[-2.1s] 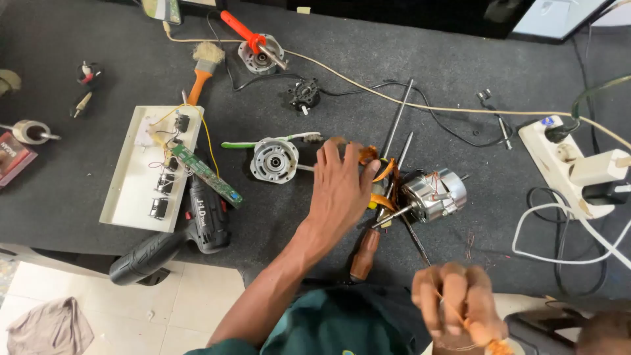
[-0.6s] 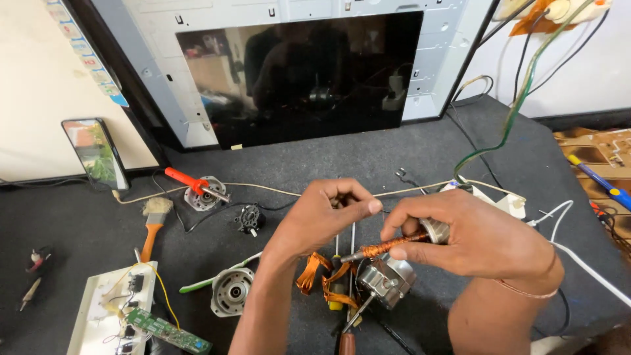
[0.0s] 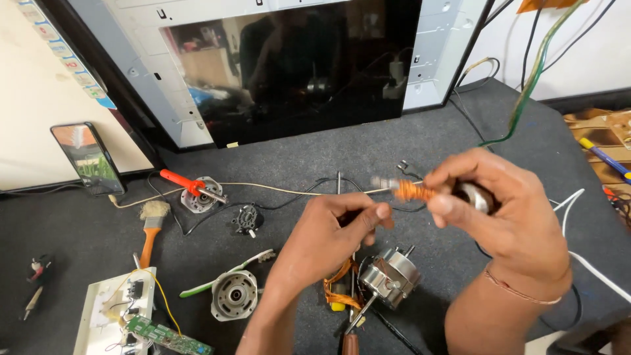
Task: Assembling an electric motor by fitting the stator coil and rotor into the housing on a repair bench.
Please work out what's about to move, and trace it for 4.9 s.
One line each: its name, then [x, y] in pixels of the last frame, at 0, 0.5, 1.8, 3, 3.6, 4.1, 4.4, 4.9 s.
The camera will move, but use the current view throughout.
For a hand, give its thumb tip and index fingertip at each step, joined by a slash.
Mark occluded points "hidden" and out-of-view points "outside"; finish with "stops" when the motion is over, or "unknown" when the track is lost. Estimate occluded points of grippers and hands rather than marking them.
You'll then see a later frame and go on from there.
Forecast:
metal rotor with copper wire wound on its shaft: [437, 194] [453, 185] [462, 262] [430, 195] [397, 244] [423, 204] [404, 179] [388, 170]
large copper stator coil with tape: [340, 270] hidden [368, 294] [380, 258] [346, 238] [359, 238] [359, 214] [343, 208]
left hand: [387, 206]/[389, 231] [393, 224]/[417, 225] [398, 242]/[399, 256] [384, 222]/[384, 230] [361, 205]/[365, 225] [398, 244]/[380, 225] [383, 208]/[379, 215] [370, 206]/[361, 209]
right hand: [433, 200]/[431, 188] [442, 185]/[452, 176] [455, 278]/[440, 251] [421, 200]/[428, 188] [393, 253]/[388, 243] [414, 210]/[399, 193] [394, 184]/[382, 165] [359, 171]/[378, 176]

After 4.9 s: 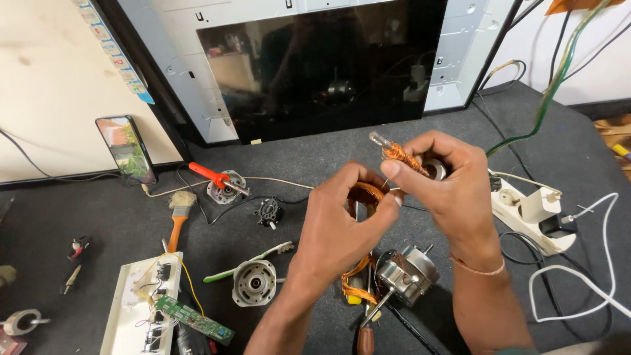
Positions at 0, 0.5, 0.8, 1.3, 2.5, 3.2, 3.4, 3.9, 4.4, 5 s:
metal rotor with copper wire wound on its shaft: [412, 163] [418, 168] [406, 172] [390, 168] [375, 170] [397, 165] [394, 161] [385, 166] [385, 176] [399, 203]
large copper stator coil with tape: [367, 197] [373, 212] [361, 202] [353, 197] [276, 211] [334, 226] [356, 229] stops
left hand: [393, 196]/[384, 199] [365, 155]/[387, 200] [347, 146]/[372, 181] [328, 151]/[358, 183] [213, 155]/[267, 198] [349, 204]/[333, 199] [372, 180]/[381, 199] [381, 202]/[378, 196] [363, 182]/[361, 184] [381, 223]/[376, 226]
right hand: [383, 163]/[402, 169] [394, 162]/[410, 166] [383, 169]/[399, 172] [368, 168]/[382, 167] [354, 174]/[362, 178] [389, 176]/[385, 169] [387, 170]/[385, 161] [379, 172]/[381, 163] [390, 162]/[379, 174] [384, 218]/[384, 214]

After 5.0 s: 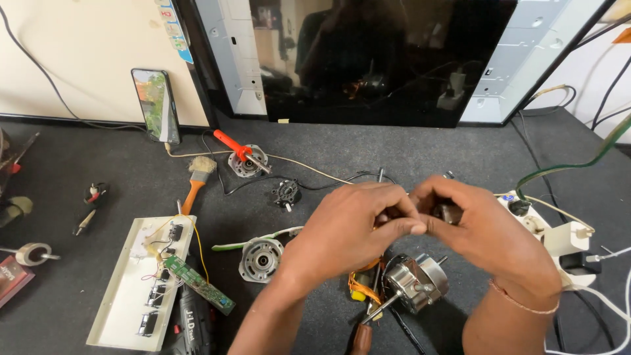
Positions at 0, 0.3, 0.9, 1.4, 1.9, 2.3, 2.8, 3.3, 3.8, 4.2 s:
metal rotor with copper wire wound on its shaft: [434, 208] [438, 183] [437, 187] [433, 221] [433, 220] [433, 210] [426, 188] [429, 192] [439, 181] [438, 174]
left hand: [420, 225]/[412, 227] [425, 195]/[386, 228] [421, 183]/[428, 182] [413, 214]/[428, 214] [415, 224]/[429, 215] [417, 204]/[434, 201] [419, 181]/[428, 171] [412, 181]/[428, 132] [425, 182]/[394, 172] [417, 165]/[411, 184]
right hand: [415, 220]/[415, 217] [428, 186]/[435, 176] [435, 189]/[448, 178] [443, 213]/[455, 213] [445, 215]/[451, 211] [460, 207]/[447, 194] [426, 196]/[445, 179] [421, 199]/[440, 172] [419, 182]/[437, 172] [427, 161]/[441, 170]

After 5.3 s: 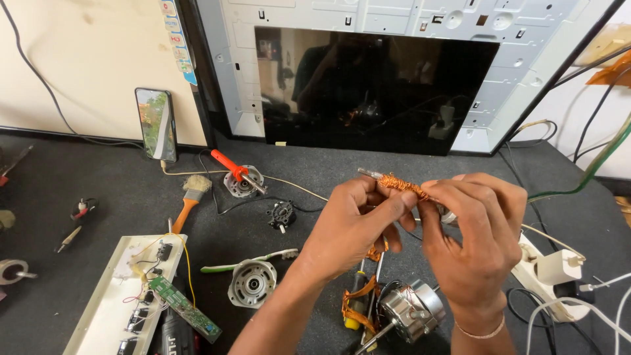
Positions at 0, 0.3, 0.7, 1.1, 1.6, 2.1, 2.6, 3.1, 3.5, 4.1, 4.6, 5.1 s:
metal rotor with copper wire wound on its shaft: [419, 193] [419, 195] [407, 209] [424, 222] [415, 211] [378, 214] [328, 233] [348, 268] stops
large copper stator coil with tape: [375, 252] [375, 252] [375, 252] [375, 252] [375, 252] [375, 252] [367, 248] [389, 202] [402, 223] [402, 201] [403, 210] [407, 213]
left hand: [412, 196]/[404, 207] [403, 202]/[396, 215] [399, 216]/[382, 221] [414, 223]/[413, 210] [419, 208]/[419, 195] [387, 187]/[379, 186] [335, 216]/[330, 232] [372, 212]/[371, 188] [381, 222]/[402, 200] [391, 202]/[397, 185] [406, 209]/[407, 214] [417, 223]/[413, 265]
right hand: [419, 181]/[428, 187] [411, 190]/[427, 185] [406, 225]/[410, 211] [426, 231]/[417, 235] [429, 218]/[403, 215] [397, 247]/[406, 201] [377, 249]/[375, 244] [407, 216]/[402, 208] [422, 215]/[409, 204] [421, 205]/[432, 189] [428, 214]/[433, 187] [461, 198]/[445, 187]

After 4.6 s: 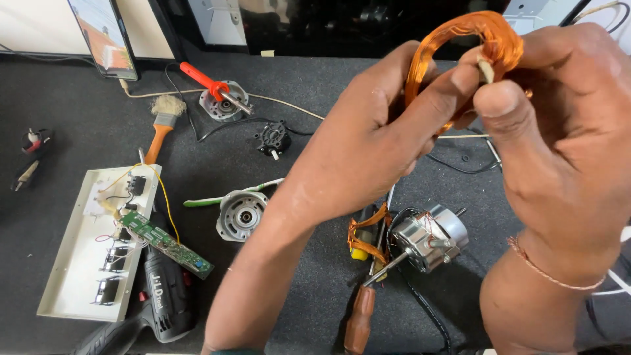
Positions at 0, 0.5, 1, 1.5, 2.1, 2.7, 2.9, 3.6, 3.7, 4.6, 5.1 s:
large copper stator coil with tape: [463, 65] [487, 51] [508, 59] [528, 62] [541, 23] [491, 16] [466, 27] [496, 21] [485, 25] [459, 43] [468, 42]
left hand: [462, 75]/[453, 96] [507, 70]/[469, 170] [519, 118]/[465, 187] [524, 132]/[480, 167] [481, 54]/[457, 99] [434, 62]/[463, 28] [419, 66]/[438, 38] [449, 70]/[469, 68] [431, 67]/[460, 74] [455, 76]/[446, 82] [451, 85]/[453, 71]
right hand: [490, 92]/[495, 55] [558, 55]/[516, 52] [533, 86]/[548, 99] [600, 44]/[511, 82] [622, 24]/[523, 35] [521, 40]/[489, 56] [491, 43]/[455, 61] [521, 32]/[470, 54] [511, 34]/[464, 54] [485, 40]/[467, 58] [490, 45]/[462, 64]

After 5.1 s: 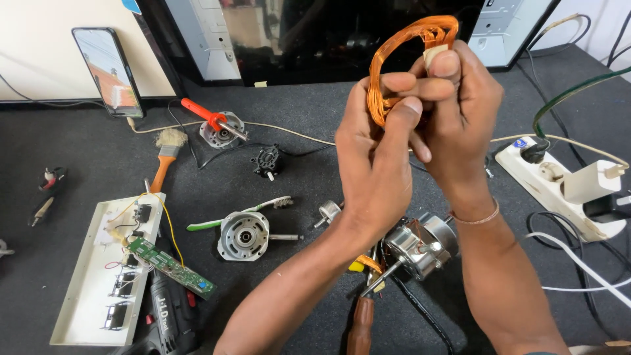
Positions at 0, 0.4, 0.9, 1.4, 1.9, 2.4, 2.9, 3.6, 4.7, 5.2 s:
large copper stator coil with tape: [411, 67] [409, 70] [425, 70] [425, 63] [392, 86] [415, 94] [427, 108] [458, 108] [438, 48] [439, 55]
left hand: [407, 102]/[409, 90] [411, 100]/[415, 83] [411, 92]/[427, 71] [410, 86]/[436, 76] [358, 83]/[394, 109] [418, 101]/[443, 112] [434, 109]/[434, 164] [469, 127]/[463, 175] [369, 52]/[408, 56] [369, 51]/[402, 52]
right hand: [439, 66]/[420, 83] [433, 46]/[422, 87] [503, 43]/[454, 82] [482, 30]/[450, 79] [454, 34]/[435, 88] [445, 35]/[427, 110] [462, 23]/[422, 105] [539, 13]/[443, 109] [463, 37]/[424, 56] [457, 48]/[422, 51]

